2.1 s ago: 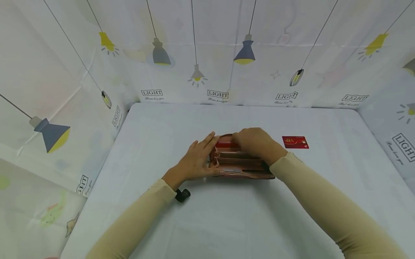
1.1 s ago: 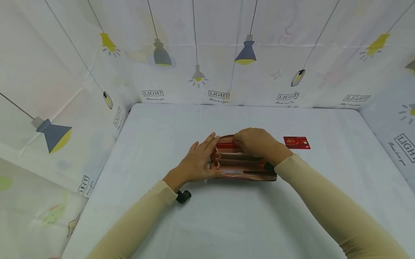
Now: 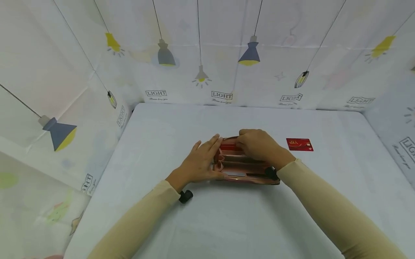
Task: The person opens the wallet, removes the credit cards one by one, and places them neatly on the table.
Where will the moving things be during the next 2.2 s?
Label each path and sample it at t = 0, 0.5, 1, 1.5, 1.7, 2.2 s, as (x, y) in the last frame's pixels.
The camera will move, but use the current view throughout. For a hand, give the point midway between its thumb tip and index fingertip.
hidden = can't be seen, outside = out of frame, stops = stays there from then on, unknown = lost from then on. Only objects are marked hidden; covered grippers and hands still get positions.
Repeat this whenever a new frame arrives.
red card with black magnetic stripe: (231, 146) (231, 143) (232, 142) (233, 142) (233, 141) (253, 127)
right hand: (242, 145) (244, 144) (246, 143) (249, 142) (250, 140) (271, 128)

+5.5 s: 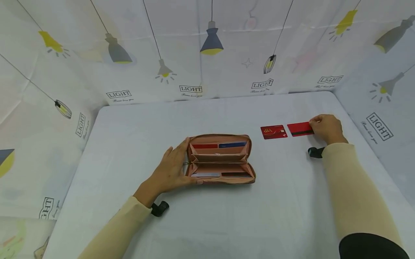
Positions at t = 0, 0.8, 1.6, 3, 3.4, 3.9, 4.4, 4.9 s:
right hand: (314, 122) (297, 106) (238, 144) (241, 149) stops

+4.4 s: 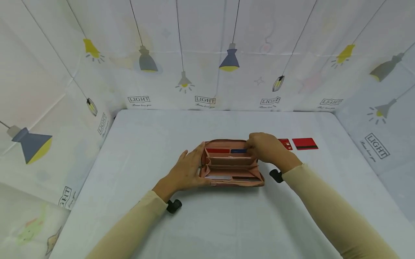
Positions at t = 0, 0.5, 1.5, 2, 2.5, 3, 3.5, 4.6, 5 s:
blue VIP card: (241, 151) (241, 151) (241, 153) (241, 152) (241, 151) (243, 149) (250, 137) (282, 138) (289, 150)
right hand: (251, 152) (251, 153) (251, 154) (251, 154) (251, 150) (258, 149) (267, 138) (298, 135) (301, 143)

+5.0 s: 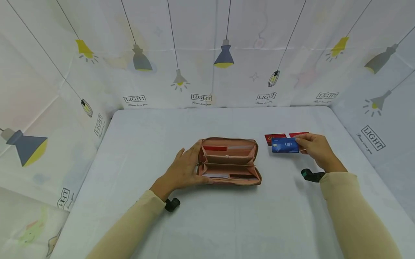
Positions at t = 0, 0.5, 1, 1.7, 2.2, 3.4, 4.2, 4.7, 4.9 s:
blue VIP card: (285, 145) (284, 151) (282, 151) (282, 150) (281, 151) (277, 153) stops
right hand: (297, 138) (296, 144) (293, 146) (293, 146) (293, 146) (292, 136) (258, 140) (253, 145) (252, 147)

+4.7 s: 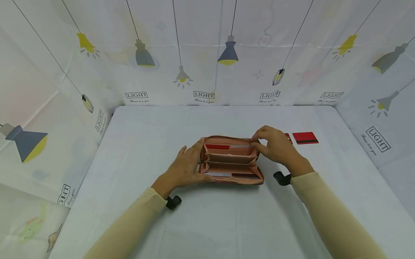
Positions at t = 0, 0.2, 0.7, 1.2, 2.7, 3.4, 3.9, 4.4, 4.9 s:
silver card with black magnetic stripe: (241, 147) (241, 147) (241, 147) (242, 148) (241, 148) (245, 142) (247, 137) (249, 138) (251, 136)
right hand: (256, 144) (255, 147) (256, 149) (253, 150) (251, 149) (256, 141) (261, 139) (264, 140) (267, 139)

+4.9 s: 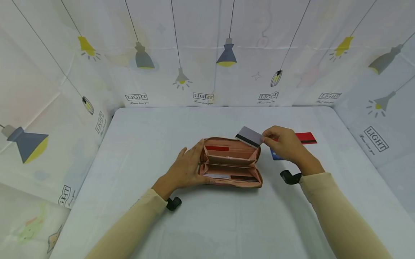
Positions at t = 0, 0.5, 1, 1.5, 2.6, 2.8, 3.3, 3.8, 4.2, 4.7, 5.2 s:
silver card with black magnetic stripe: (250, 137) (258, 131) (279, 135) (293, 146) (308, 151) (308, 151) (307, 150) (306, 151) stops
right hand: (266, 139) (274, 133) (294, 134) (306, 140) (320, 146) (319, 145) (318, 145) (320, 143) (307, 128) (246, 139) (235, 147)

